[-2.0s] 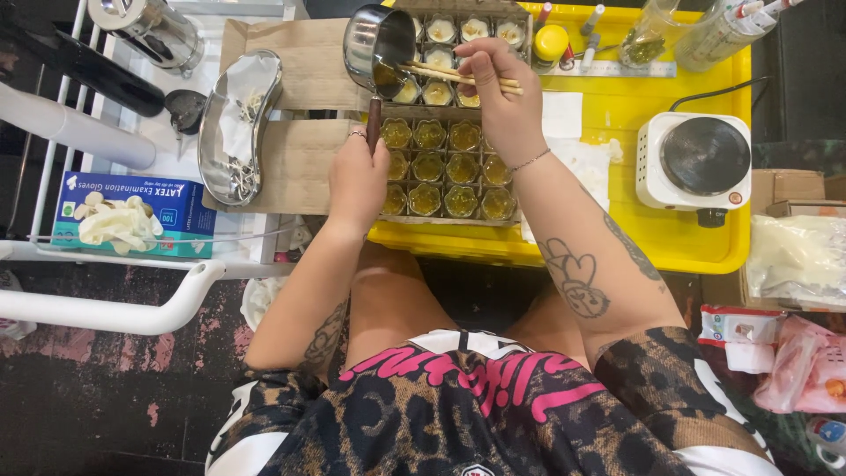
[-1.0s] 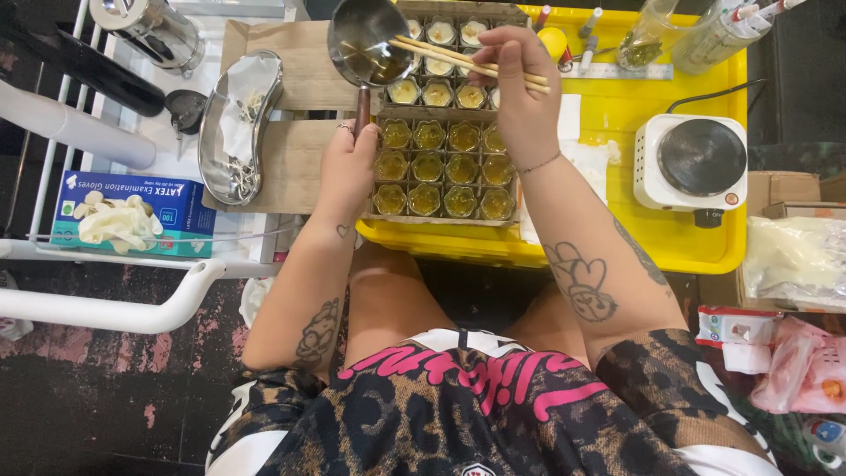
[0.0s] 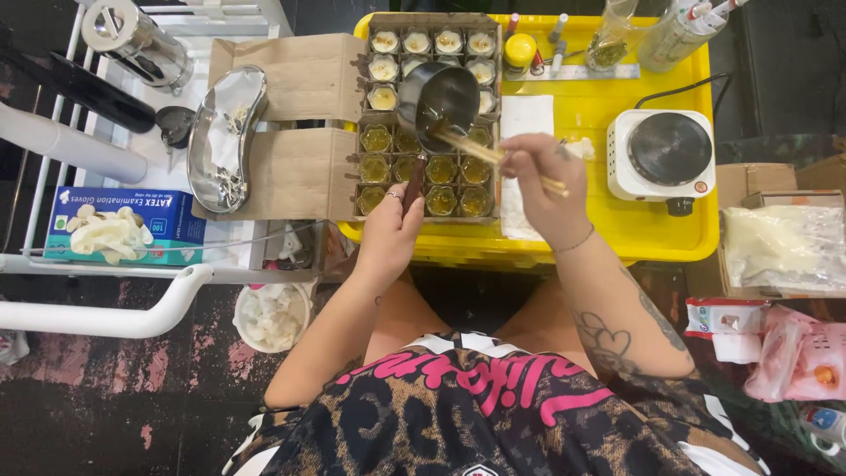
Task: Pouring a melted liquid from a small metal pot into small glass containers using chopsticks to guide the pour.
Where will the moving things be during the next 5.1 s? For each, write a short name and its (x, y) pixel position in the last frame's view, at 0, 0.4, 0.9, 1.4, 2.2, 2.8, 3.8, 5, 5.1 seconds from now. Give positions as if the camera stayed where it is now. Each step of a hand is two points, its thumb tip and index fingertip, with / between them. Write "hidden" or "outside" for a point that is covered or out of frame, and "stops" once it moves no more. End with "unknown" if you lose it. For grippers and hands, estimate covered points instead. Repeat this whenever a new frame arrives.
small steel pot with wooden handle: (439, 108) (457, 117) (427, 76) (413, 30) (444, 48) (454, 55) (462, 47) stops
pair of wooden chopsticks: (500, 160) (525, 162) (514, 100) (508, 40) (525, 65) (523, 73) (532, 67) (532, 77) (518, 83)
left hand: (421, 199)/(418, 191) (436, 209)/(434, 203) (416, 172)/(417, 166) (403, 123)/(404, 122) (432, 131)/(425, 130) (437, 135)/(429, 135) (440, 129)/(430, 128) stops
right hand: (515, 152)/(509, 146) (540, 158)/(537, 148) (529, 76)/(532, 61) (521, 3)/(518, 14) (550, 43)/(565, 8) (538, 59)/(548, 32) (550, 52)/(558, 25) (551, 62)/(548, 46) (531, 70)/(526, 59)

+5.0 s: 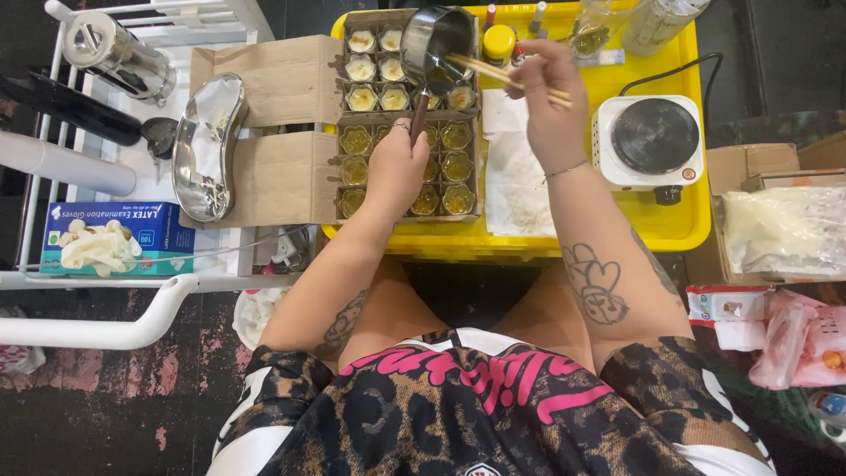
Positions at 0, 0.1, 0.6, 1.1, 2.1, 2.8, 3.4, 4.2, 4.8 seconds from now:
small steel pot with wooden handle: (438, 50) (437, 50) (435, 56) (428, 46) (438, 26) (454, 26) (458, 27) stops
pair of wooden chopsticks: (509, 79) (495, 87) (485, 94) (499, 61) (497, 52) (500, 61) (506, 67) stops
left hand: (422, 135)/(416, 135) (423, 136)/(417, 136) (422, 140)/(416, 141) (417, 130)/(412, 131) (428, 111)/(420, 106) stops
right hand: (527, 64)/(524, 48) (507, 73)/(502, 61) (491, 77)/(490, 62) (509, 41)/(514, 19) (503, 33)/(504, 14) (500, 47)/(500, 23) (513, 56)/(514, 36) stops

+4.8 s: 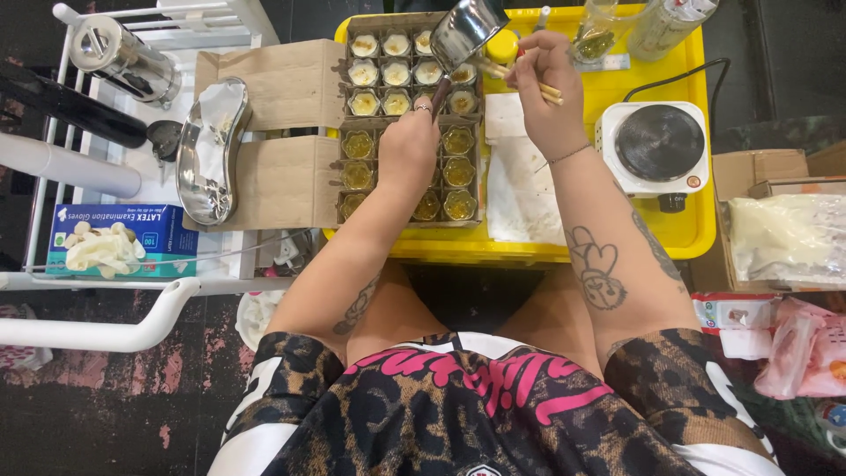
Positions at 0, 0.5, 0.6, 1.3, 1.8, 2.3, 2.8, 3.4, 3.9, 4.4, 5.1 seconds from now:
small steel pot with wooden handle: (467, 32) (466, 33) (464, 33) (464, 34) (457, 28) (454, 36) (439, 31) (437, 30) (436, 35) (429, 36) (423, 42)
left hand: (432, 118)/(425, 115) (431, 116)/(425, 116) (430, 117)/(424, 117) (433, 120)/(427, 116) (432, 121)/(423, 117) (431, 126)/(423, 114) (426, 121)/(424, 120) (426, 126)/(425, 124) (427, 129)/(425, 121) (423, 131)/(422, 125) (418, 135)/(418, 129)
right hand: (521, 61)/(524, 45) (514, 63)/(518, 48) (523, 66)/(523, 49) (522, 63)/(529, 50) (528, 65)/(534, 49) (546, 67)/(552, 52) (541, 66)/(550, 48) (528, 71)/(537, 51) (521, 75)/(529, 53) (539, 64)/(548, 39) (534, 49)/(543, 21)

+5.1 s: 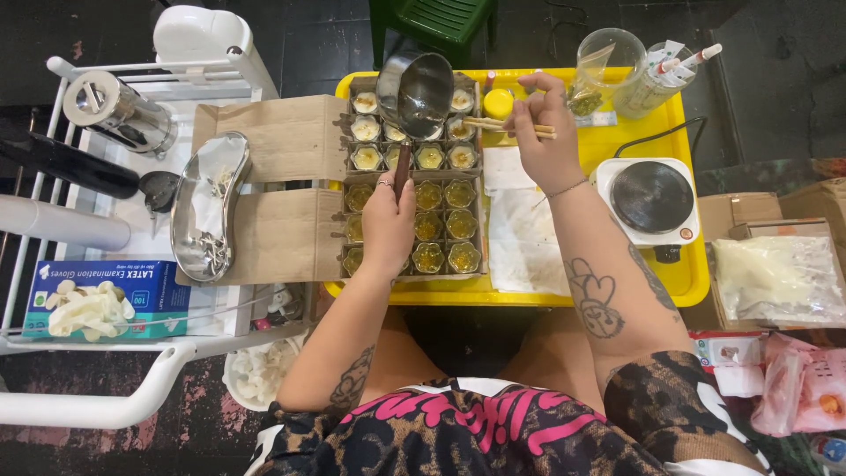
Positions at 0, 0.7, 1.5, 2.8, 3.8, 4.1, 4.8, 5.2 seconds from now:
right hand: (517, 106)/(525, 82) (523, 103)/(530, 78) (519, 101)/(526, 77) (518, 92)/(526, 67) (520, 90)/(526, 69) (521, 90)/(525, 69) (515, 87)/(519, 67) (510, 88)/(513, 65)

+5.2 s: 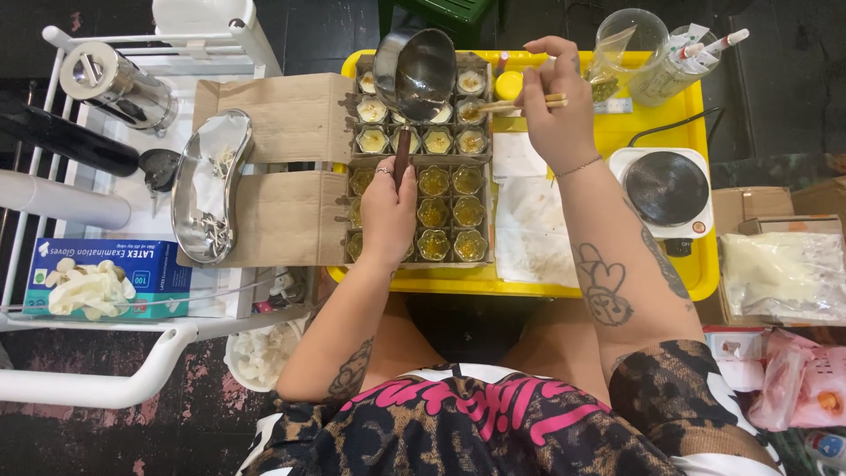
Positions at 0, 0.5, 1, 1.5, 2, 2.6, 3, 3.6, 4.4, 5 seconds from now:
small steel pot with wooden handle: (414, 77) (413, 77) (412, 79) (407, 76) (402, 78) (393, 81) (391, 82) (394, 84) (623, 145) (710, 183)
pair of wooden chopsticks: (518, 103) (514, 106) (507, 105) (506, 103) (518, 109) (493, 115) (487, 113) (512, 117) (766, 242) (793, 251)
left hand: (409, 169)/(410, 164) (409, 171)/(411, 165) (408, 170)/(407, 163) (406, 170)/(404, 163) (403, 171)/(403, 167) (398, 174)/(398, 171) (395, 175)/(395, 168) (398, 177)/(399, 173) (549, 213)/(552, 222) (647, 225)/(643, 240)
right hand: (529, 74)/(534, 49) (519, 73)/(526, 53) (514, 74)/(518, 51) (512, 71)/(517, 49) (534, 81)/(540, 63) (500, 95)/(505, 72) (491, 93)/(494, 72) (526, 101)/(535, 76) outside (845, 264)/(845, 251)

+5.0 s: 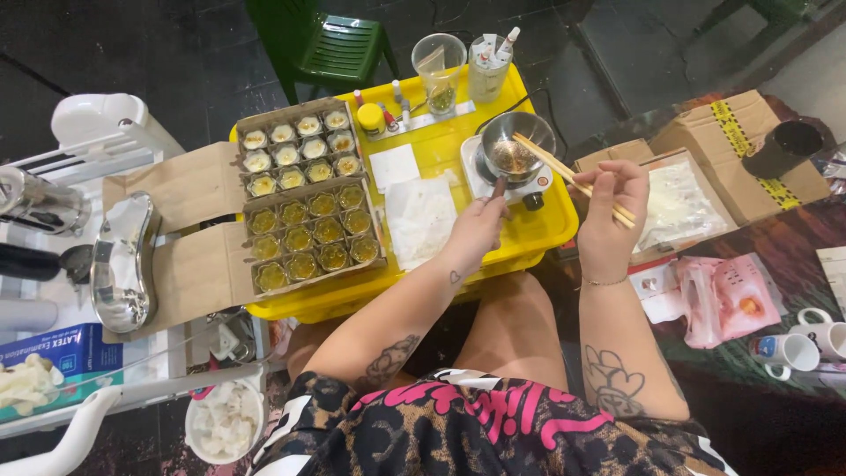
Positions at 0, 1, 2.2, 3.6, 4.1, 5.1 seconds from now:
pair of wooden chopsticks: (572, 178) (578, 171) (366, 270) (371, 275) (384, 288) (402, 272)
left hand: (500, 199)/(506, 213) (452, 284)/(454, 282) (316, 309)/(228, 314) (310, 306)/(231, 301) (308, 309)/(233, 303) (306, 308)/(238, 296)
right hand: (604, 175)/(605, 166) (629, 159)/(603, 167) (350, 258)/(368, 265) (371, 259)/(379, 270) (388, 275)/(394, 285) (424, 257)/(417, 265)

